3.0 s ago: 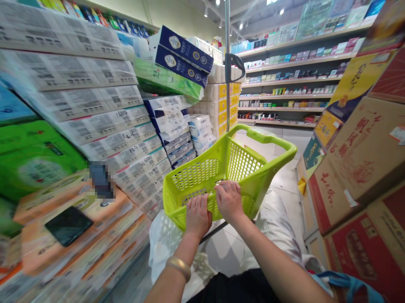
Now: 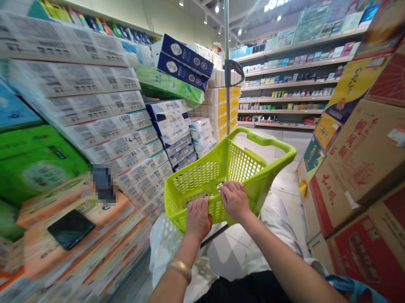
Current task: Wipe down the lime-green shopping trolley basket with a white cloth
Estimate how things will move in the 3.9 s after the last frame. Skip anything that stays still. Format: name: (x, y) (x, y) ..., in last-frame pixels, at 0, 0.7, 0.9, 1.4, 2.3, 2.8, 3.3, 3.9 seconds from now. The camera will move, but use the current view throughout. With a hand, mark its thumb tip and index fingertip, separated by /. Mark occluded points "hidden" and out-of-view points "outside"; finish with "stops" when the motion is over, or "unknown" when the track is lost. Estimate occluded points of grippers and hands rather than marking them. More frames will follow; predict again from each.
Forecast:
white cloth: (222, 190) (262, 167) (266, 166) (239, 180) (243, 185) (283, 174) (280, 183) (269, 200)
left hand: (206, 213)/(209, 198) (200, 207)/(204, 193) (197, 205)/(200, 192) (234, 200)/(232, 178) (233, 207)/(234, 185) (232, 207)/(234, 185) (225, 208)/(228, 184) (217, 203)/(215, 182)
right hand: (221, 191)/(218, 191) (259, 164)/(257, 164) (264, 163)/(261, 163) (240, 178)/(237, 177) (243, 183)/(239, 181) (279, 170)/(274, 168) (275, 179)/(269, 177) (263, 196)/(257, 192)

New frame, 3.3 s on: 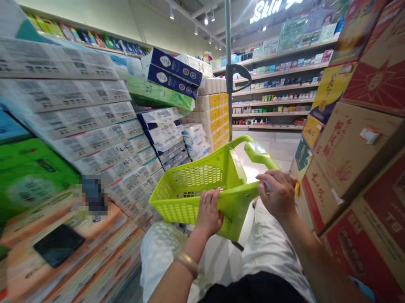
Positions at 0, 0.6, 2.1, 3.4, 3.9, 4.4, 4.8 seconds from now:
lime-green shopping trolley: (210, 181) (213, 179) (216, 173) (212, 174) (210, 175) (206, 177) (202, 178)
white cloth: (266, 184) (255, 201) (235, 193) (250, 178) (236, 179) (234, 168) (224, 171)
left hand: (218, 212)/(219, 188) (210, 207)/(207, 186) (213, 203)/(216, 198) (212, 215)/(215, 206) (211, 215)/(214, 206) (212, 218)/(214, 207) (210, 222)/(212, 210)
right hand: (262, 181)/(256, 179) (250, 198)/(244, 195) (234, 195)/(226, 192) (250, 182)/(245, 176) (240, 188)/(234, 183) (232, 166)/(227, 170) (220, 173)/(218, 176)

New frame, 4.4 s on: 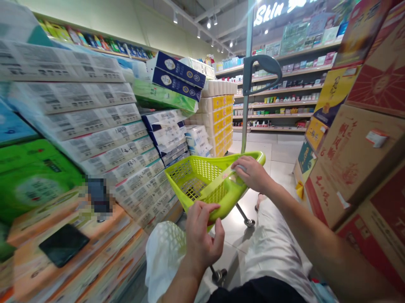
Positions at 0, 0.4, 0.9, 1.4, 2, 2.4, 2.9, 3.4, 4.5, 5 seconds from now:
lime-green shopping trolley: (211, 178) (207, 179) (205, 180) (203, 181) (204, 180) stops
white cloth: (239, 169) (228, 173) (222, 176) (220, 179) (221, 197) (233, 183) (236, 181) (234, 183) (241, 178) (246, 168)
left hand: (217, 220)/(219, 209) (215, 224)/(217, 212) (212, 229)/(215, 216) (210, 231)/(213, 218) (212, 230)/(215, 216) stops
right hand: (236, 168)/(232, 171) (225, 174)/(222, 178) (218, 178)/(219, 183) (218, 181)/(215, 187) (219, 198)/(213, 201) (231, 183)/(224, 184) (232, 180)/(225, 180) (232, 182)/(224, 181) (240, 179)/(232, 178) (241, 167)/(236, 168)

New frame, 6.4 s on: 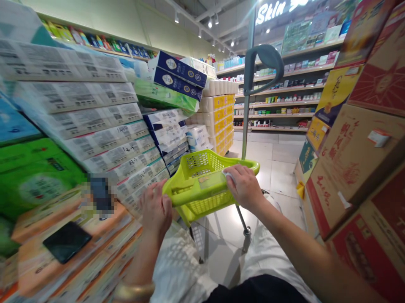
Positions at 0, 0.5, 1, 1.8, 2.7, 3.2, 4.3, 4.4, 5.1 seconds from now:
lime-green shopping trolley: (206, 181) (205, 176) (208, 177) (206, 183) (210, 188) (209, 189) (218, 236) (218, 249) hidden
white cloth: (228, 176) (242, 170) (242, 170) (243, 174) (237, 197) (233, 174) (237, 129) (237, 116) hidden
left hand: (165, 195)/(167, 182) (218, 180)/(217, 164) (212, 180)/(214, 169) (199, 191)/(202, 183) (226, 222)/(217, 189) (225, 224)/(218, 193) (234, 192)/(206, 132) (232, 188)/(204, 124) (204, 184)/(170, 103)
right hand: (228, 176)/(223, 174) (242, 171)/(237, 169) (240, 171)/(234, 169) (244, 168)/(239, 168) (236, 199)/(234, 183) (232, 179)/(229, 160) (242, 130)/(242, 94) (246, 118)/(249, 72) unknown

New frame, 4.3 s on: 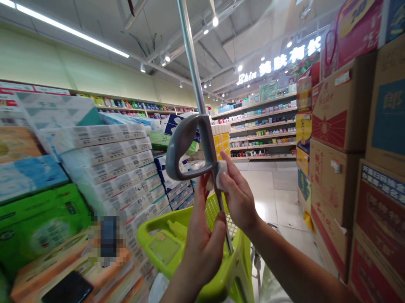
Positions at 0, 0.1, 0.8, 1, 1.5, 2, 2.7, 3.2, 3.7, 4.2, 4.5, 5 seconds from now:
lime-green shopping trolley: (212, 240) (211, 244) (208, 254) (209, 256) (212, 249) (210, 240) (205, 228) (207, 224) (207, 223) (207, 221) (207, 220) (206, 217)
white cloth: (221, 174) (218, 168) (192, 173) (173, 159) (166, 152) (214, 160) (223, 233) (220, 236) (214, 240) (213, 240) (212, 234) (202, 233)
left hand: (221, 213)/(203, 178) (218, 210)/(202, 175) (202, 205)/(187, 171) (203, 206)/(180, 168) (199, 194)/(162, 153) (197, 202)/(166, 164) (223, 256)/(208, 219) (209, 254)/(200, 215) (201, 252)/(194, 216) (202, 248)/(203, 223) (203, 241)/(200, 219) (202, 235)/(190, 224)
right hand: (222, 175)/(222, 154) (223, 170)/(222, 147) (192, 205)/(172, 185) (172, 204)/(128, 196) (178, 167)/(134, 152) (210, 150)/(204, 150) (221, 236)/(213, 227) (227, 247)/(215, 236) (219, 248)/(208, 233) (214, 250)/(205, 235) (214, 242)/(209, 226) (209, 253)/(204, 235)

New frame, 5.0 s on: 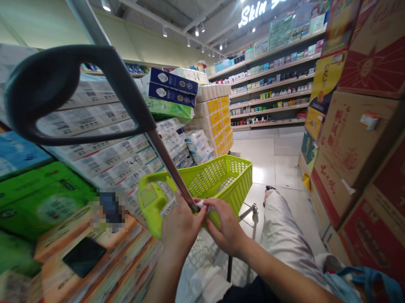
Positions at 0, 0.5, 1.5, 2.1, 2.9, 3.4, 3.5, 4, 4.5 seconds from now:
white cloth: (200, 205) (209, 204) (201, 203) (216, 199) (209, 201) (204, 205) (199, 211) stops
left hand: (201, 206)/(187, 196) (200, 207)/(188, 198) (195, 211)/(186, 195) (195, 211)/(188, 198) (193, 210)/(188, 198) (191, 210)/(187, 201) stops
right hand: (209, 222)/(203, 206) (205, 228)/(200, 221) (202, 207)/(196, 200) (218, 205)/(208, 193) (215, 207)/(203, 201) (210, 212)/(199, 204) (204, 218)/(191, 208) (204, 216)/(193, 210) (205, 218)/(194, 210)

